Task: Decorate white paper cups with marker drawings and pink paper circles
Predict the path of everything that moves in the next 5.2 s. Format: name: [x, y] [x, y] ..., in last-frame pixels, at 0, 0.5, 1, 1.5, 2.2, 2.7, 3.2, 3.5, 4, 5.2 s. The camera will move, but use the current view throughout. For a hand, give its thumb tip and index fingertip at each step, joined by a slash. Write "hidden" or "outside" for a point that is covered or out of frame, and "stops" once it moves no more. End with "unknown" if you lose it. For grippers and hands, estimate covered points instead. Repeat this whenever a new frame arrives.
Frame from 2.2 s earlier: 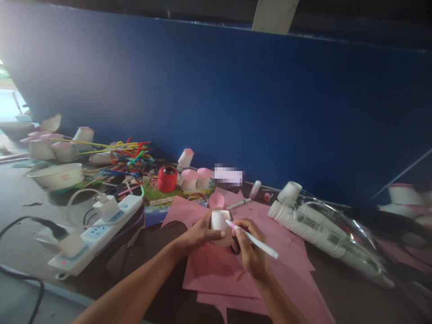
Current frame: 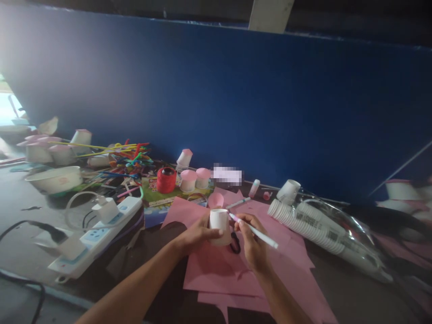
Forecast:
right hand: [242, 222]/[237, 220] [237, 229]/[232, 225] [240, 225]/[235, 224] [239, 226]/[234, 222] unknown

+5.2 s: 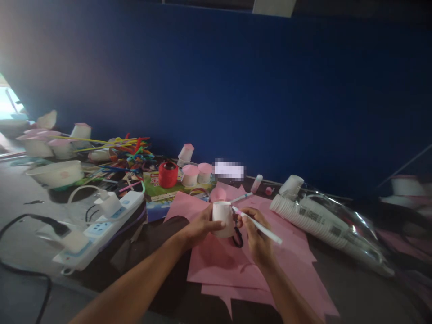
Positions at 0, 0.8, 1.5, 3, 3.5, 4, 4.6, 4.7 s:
left hand: [227, 225]/[230, 207] [224, 222]/[228, 207] [210, 215]/[225, 209] [223, 220]/[225, 206] [223, 222]/[226, 205] [224, 223]/[228, 205] [222, 217]/[228, 201] [220, 213]/[228, 202]
right hand: [245, 216]/[241, 213] [245, 219]/[240, 215] [253, 217]/[249, 211] [241, 221]/[236, 217] [243, 219]/[239, 215] [245, 217]/[240, 213] [251, 212]/[247, 202] [245, 215]/[242, 205]

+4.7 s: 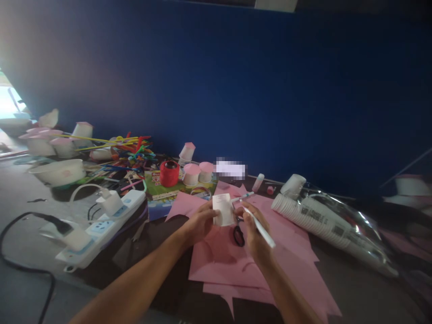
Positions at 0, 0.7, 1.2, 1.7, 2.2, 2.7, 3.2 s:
white marker with pink tip: [259, 226] [248, 238] [253, 232] stops
right hand: [247, 214]/[243, 204] [236, 228]/[228, 216] [240, 223]/[236, 215] [239, 222]/[237, 218] [239, 223]/[236, 218] stops

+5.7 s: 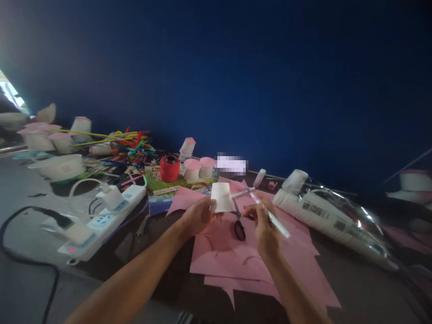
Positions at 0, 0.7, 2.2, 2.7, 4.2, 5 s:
white paper cup: hidden [212, 189] [212, 187] [208, 188] [196, 188] [197, 190]
white marker with pink tip: [270, 215] [249, 211] [234, 195] stops
white marker with teal band: [243, 192] [243, 192] [243, 192] [243, 192] [236, 192] [234, 206]
right hand: [260, 205]/[254, 197] [256, 213]/[254, 197] [255, 206]/[253, 200] [272, 202]/[269, 195] [244, 191]/[242, 194] [224, 212]/[221, 222]

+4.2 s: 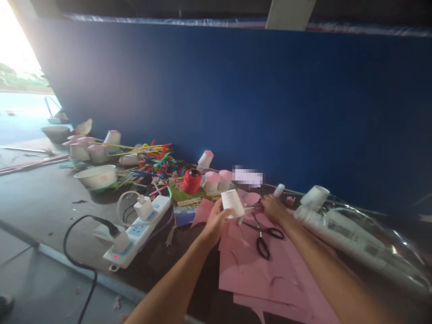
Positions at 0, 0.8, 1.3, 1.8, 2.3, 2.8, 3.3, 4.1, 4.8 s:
white paper cup: [232, 204] [250, 210] [261, 216] [252, 208] [244, 207] [247, 218] [255, 217] stops
white marker with teal band: [257, 205] [259, 223] [262, 241] [279, 205] [279, 204] [283, 204] [280, 205] [250, 226] [247, 218]
left hand: [232, 210]/[230, 198] [224, 211]/[242, 204] [235, 215]/[246, 208] [235, 217]/[236, 198] [228, 216]/[229, 197] [228, 224]/[233, 205] [226, 212]/[230, 199] [257, 235]/[265, 239] [258, 228]/[262, 234]
right hand: [263, 205]/[261, 207] [252, 227]/[248, 236] [258, 225]/[256, 237] [280, 215]/[274, 218] [280, 215]/[274, 218] [283, 214]/[277, 217] [281, 216]/[275, 219] [260, 241]/[250, 250] [253, 237]/[248, 242]

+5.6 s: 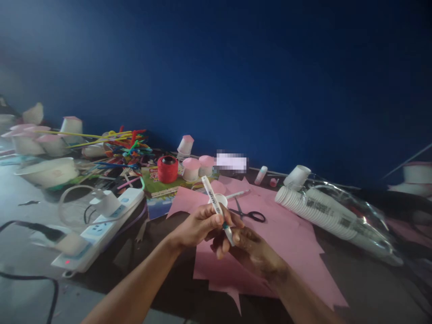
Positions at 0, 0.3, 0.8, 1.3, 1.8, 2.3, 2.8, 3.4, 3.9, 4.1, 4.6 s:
white marker with teal band: [218, 211] [215, 201] [196, 183] [233, 230] [235, 235] [236, 229] [237, 233] [236, 226] [244, 246] [243, 248] [240, 255]
left hand: [221, 219]/[228, 224] [207, 200]/[214, 206] [201, 191]/[208, 198] [234, 235]/[236, 250] [239, 243]/[235, 253] [241, 240]/[236, 246] [243, 247]/[234, 254] [240, 234]/[240, 243] [236, 217]/[231, 223] [235, 219]/[231, 224] [231, 226]/[231, 228]
right hand: [234, 234]/[223, 252] [231, 230]/[226, 234] [256, 205]/[254, 205] [254, 202]/[244, 200] [250, 206]/[247, 207] [251, 207]/[244, 204] [249, 213]/[246, 215] [248, 211]/[239, 211] [236, 226]/[237, 234] [233, 228]/[231, 233] [232, 235]/[237, 243]

